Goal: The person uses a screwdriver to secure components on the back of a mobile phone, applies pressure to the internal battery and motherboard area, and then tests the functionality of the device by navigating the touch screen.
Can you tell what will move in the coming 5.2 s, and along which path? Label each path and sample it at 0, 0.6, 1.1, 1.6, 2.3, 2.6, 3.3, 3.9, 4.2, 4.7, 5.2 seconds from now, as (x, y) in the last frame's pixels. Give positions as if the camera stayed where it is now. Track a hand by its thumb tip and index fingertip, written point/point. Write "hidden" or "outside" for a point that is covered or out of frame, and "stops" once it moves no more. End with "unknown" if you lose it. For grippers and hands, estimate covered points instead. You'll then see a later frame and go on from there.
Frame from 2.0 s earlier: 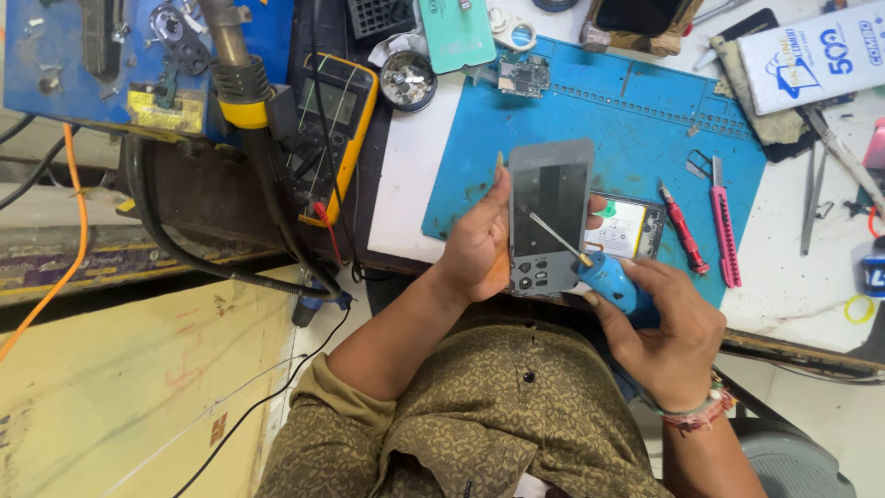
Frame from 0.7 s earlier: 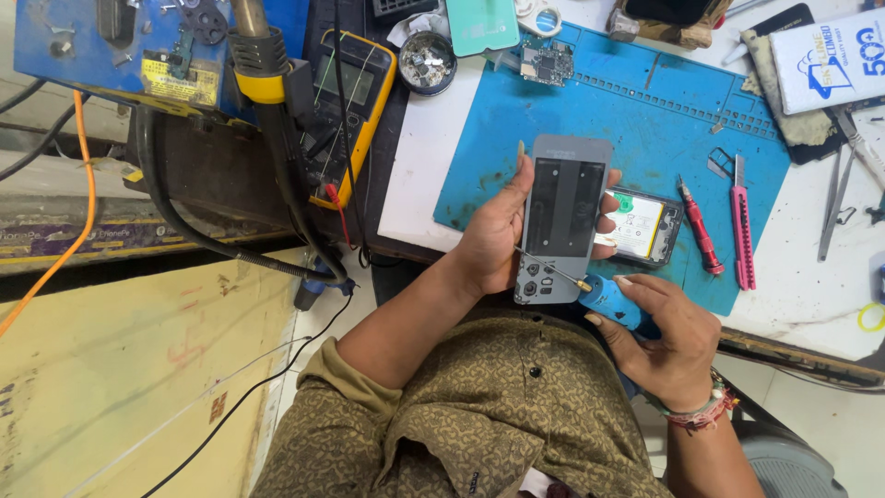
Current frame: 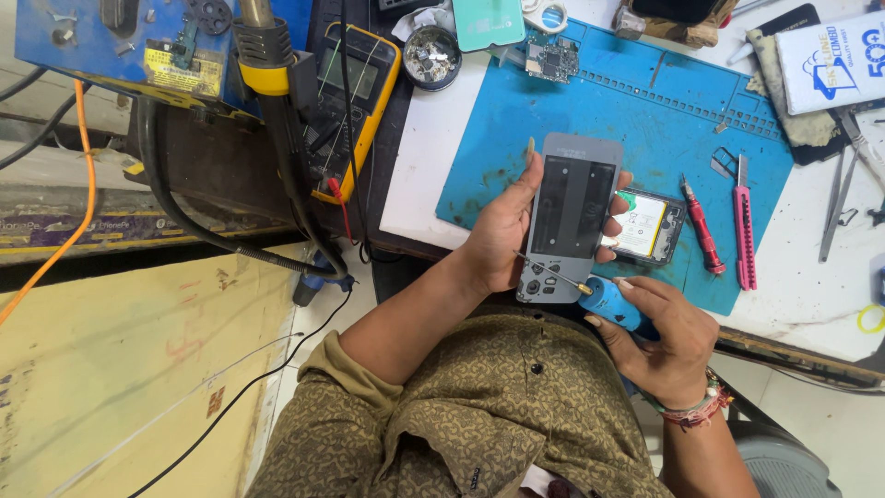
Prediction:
grey phone back cover: (570, 217) (569, 219) (540, 202) (525, 189) (489, 162) (486, 158) (486, 158) (503, 173) (480, 174) (471, 161) (481, 165)
blue electric rotary tool: (615, 306) (614, 306) (656, 323) (598, 318) (599, 320) (592, 318) (582, 315) (577, 314) (588, 314) (573, 311) (572, 309)
left hand: (529, 150)/(616, 174) (529, 149)/(621, 173) (490, 133)/(582, 142) (464, 138)/(561, 127) (412, 132)/(503, 82) (404, 136)/(490, 80) (399, 160)/(482, 88) (421, 182)/(505, 107) (405, 188)/(470, 106) (388, 175)/(453, 95) (399, 181)/(462, 99)
right hand: (596, 315)/(624, 285) (590, 314)/(622, 283) (616, 331)/(665, 302) (582, 325)/(608, 294) (577, 326)/(608, 298) (569, 326)/(599, 297) (566, 330)/(583, 297) (561, 330)/(578, 293) (571, 328)/(590, 293) (557, 326)/(574, 292) (559, 321)/(571, 289)

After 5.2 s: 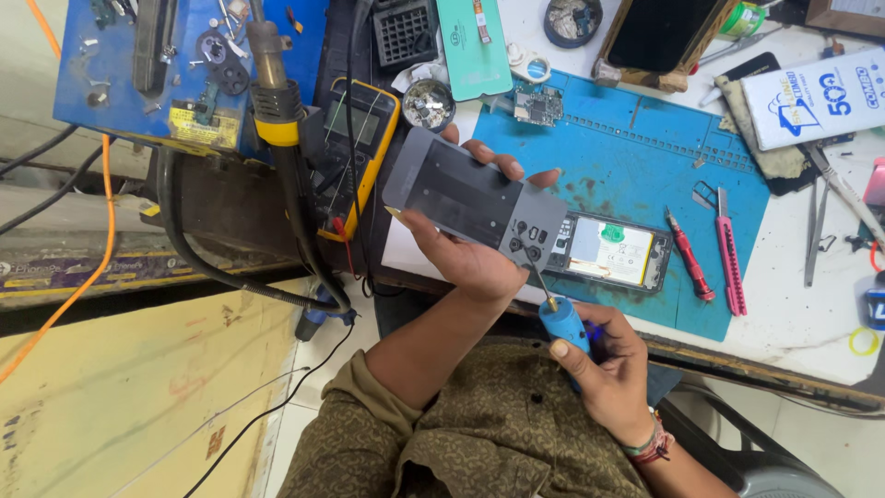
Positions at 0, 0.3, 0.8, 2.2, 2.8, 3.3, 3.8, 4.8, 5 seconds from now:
grey phone back cover: (474, 198) (477, 202) (496, 213) (475, 217) (467, 212) (473, 213) (476, 213) (529, 238) (536, 235)
blue electric rotary tool: (568, 332) (566, 330) (566, 326) (561, 336) (562, 339) (561, 339) (569, 338) (621, 282) (614, 282)
left hand: (399, 215)/(455, 140) (407, 223)/(460, 144) (436, 251)/(484, 152) (410, 261)/(461, 161) (399, 263)/(451, 158) (406, 266)/(458, 157) (406, 254)/(463, 157) (474, 230)/(565, 176) (491, 233)/(560, 166)
right hand: (557, 344)/(567, 313) (556, 343)/(564, 312) (557, 339)/(565, 309) (548, 355)/(562, 319) (549, 358)/(563, 321) (549, 356)/(562, 320) (555, 354)/(569, 320) (598, 292)/(640, 267) (589, 284)/(633, 257)

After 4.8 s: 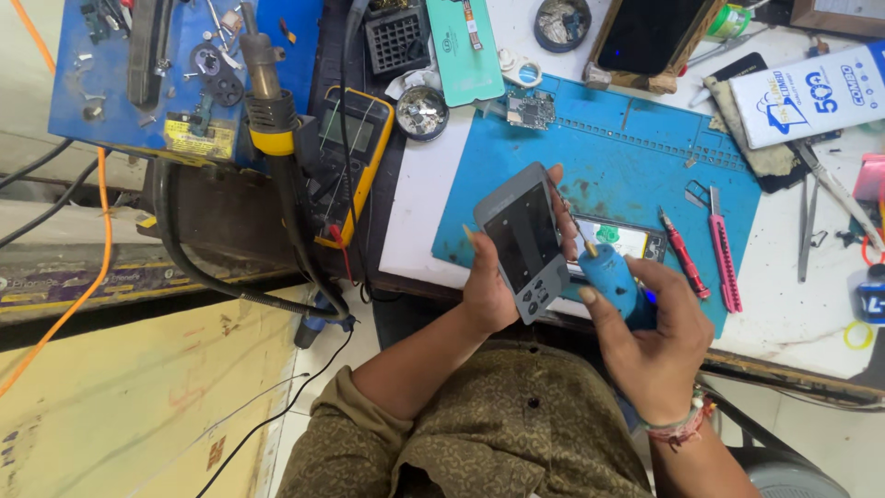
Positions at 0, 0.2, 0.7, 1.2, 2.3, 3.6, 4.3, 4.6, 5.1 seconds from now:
grey phone back cover: (524, 242) (531, 239) (536, 241) (433, 197) (468, 183) (467, 197) stops
blue electric rotary tool: (615, 284) (608, 284) (598, 288) (760, 248) (807, 248) stops
red precision screwdriver: (683, 255) (683, 255) (683, 255) (683, 255) (748, 235) (586, 254) (631, 261) (714, 273) (599, 234)
left hand: (470, 234)/(558, 181) (487, 238)/(554, 171) (493, 238)/(559, 180) (362, 188)/(436, 128) (545, 269)/(511, 207) (543, 275)/(521, 221) (545, 275)/(525, 213) (543, 273)/(526, 213) (600, 348)/(600, 273)
right hand: (593, 294)/(634, 268) (584, 287)/(627, 259) (577, 292)/(619, 266) (738, 259)/(773, 246) (723, 216)/(731, 213) (549, 243)/(550, 238) (591, 264)/(595, 264) (673, 278)/(682, 279) (563, 230)/(563, 214)

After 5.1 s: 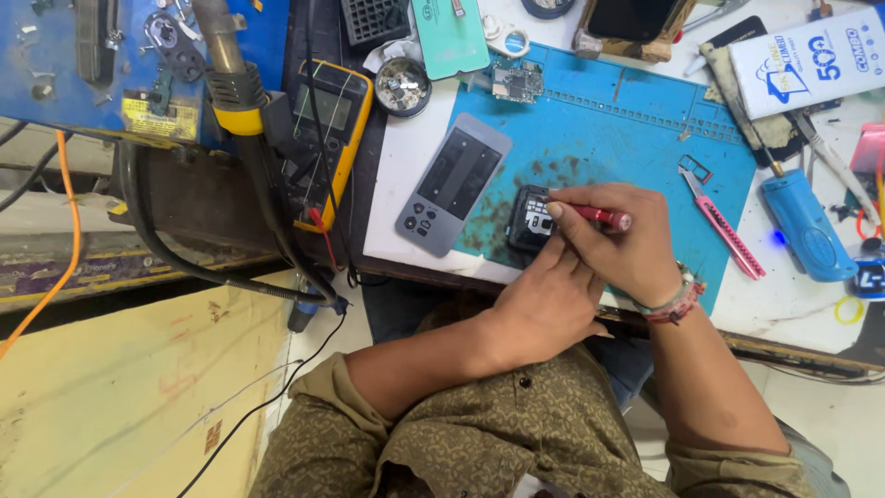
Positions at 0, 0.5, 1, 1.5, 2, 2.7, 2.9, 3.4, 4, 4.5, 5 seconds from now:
blue electric rotary tool: (808, 225) (808, 225) (808, 225) (808, 225) (808, 225) (808, 225) (808, 225) (808, 225) (778, 278) (674, 314) (671, 309)
opened phone with exposed battery: (542, 219) (542, 219) (542, 219) (542, 219) (542, 219) (542, 219) (542, 219) (647, 227) (641, 201) (615, 208) (602, 207)
red precision screwdriver: (595, 216) (650, 208) (708, 247) (682, 275) (722, 277) (697, 279) (694, 290) (724, 181) (669, 185) stops
left hand: (595, 332)/(596, 254) (598, 329)/(605, 242) (595, 319)/(606, 240) (596, 321)/(608, 241) (615, 319)/(616, 246) (618, 318)/(627, 235) (614, 318)/(624, 234) (602, 276)/(619, 209) (609, 262)/(607, 194) (623, 291)/(626, 208) (618, 296)/(630, 207)
right hand: (556, 212)/(556, 195) (612, 200)/(618, 189) (665, 234)/(678, 238) (651, 257)/(666, 268) (675, 259)/(670, 265) (675, 253)/(682, 247) (675, 257)/(680, 250) (719, 218)/(757, 194) (767, 273)/(789, 240) (652, 316)/(692, 295) (648, 306)/(687, 281)

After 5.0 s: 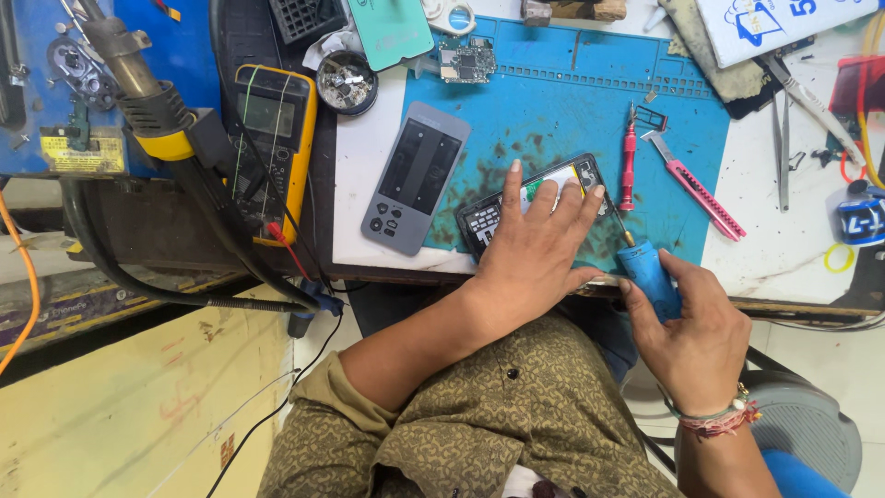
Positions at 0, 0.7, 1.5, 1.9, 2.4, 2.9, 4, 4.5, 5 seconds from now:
blue electric rotary tool: (651, 285) (654, 284) (666, 316) (662, 315) (670, 302) (680, 250) (682, 330) (678, 331) (691, 322)
opened phone with exposed battery: (534, 206) (534, 206) (535, 206) (535, 205) (551, 201) (541, 202) (533, 191) stops
right hand: (626, 285)/(664, 256) (627, 285)/(667, 256) (639, 315)/(679, 292) (636, 314)/(675, 291) (647, 301)/(687, 278) (659, 254)/(691, 229) (661, 338)/(683, 305) (656, 342)/(680, 308) (674, 326)/(696, 297)

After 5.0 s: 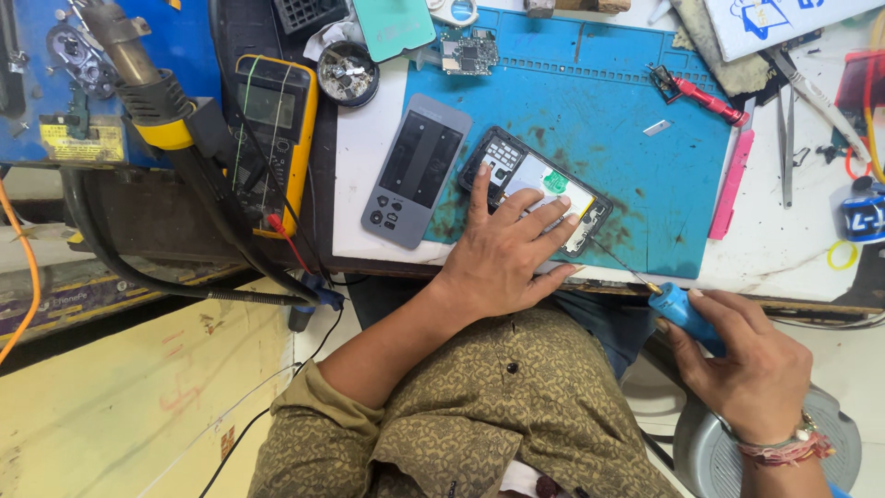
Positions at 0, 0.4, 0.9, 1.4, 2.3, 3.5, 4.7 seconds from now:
blue electric rotary tool: (690, 320) (681, 325) (699, 292) (670, 264) (604, 211) (581, 205) (583, 203)
right hand: (673, 324)/(696, 295) (662, 336)/(683, 302) (677, 297)/(709, 271) (652, 273)/(679, 248) (590, 224)/(607, 188) (574, 223)/(584, 184) (573, 219)/(585, 180)

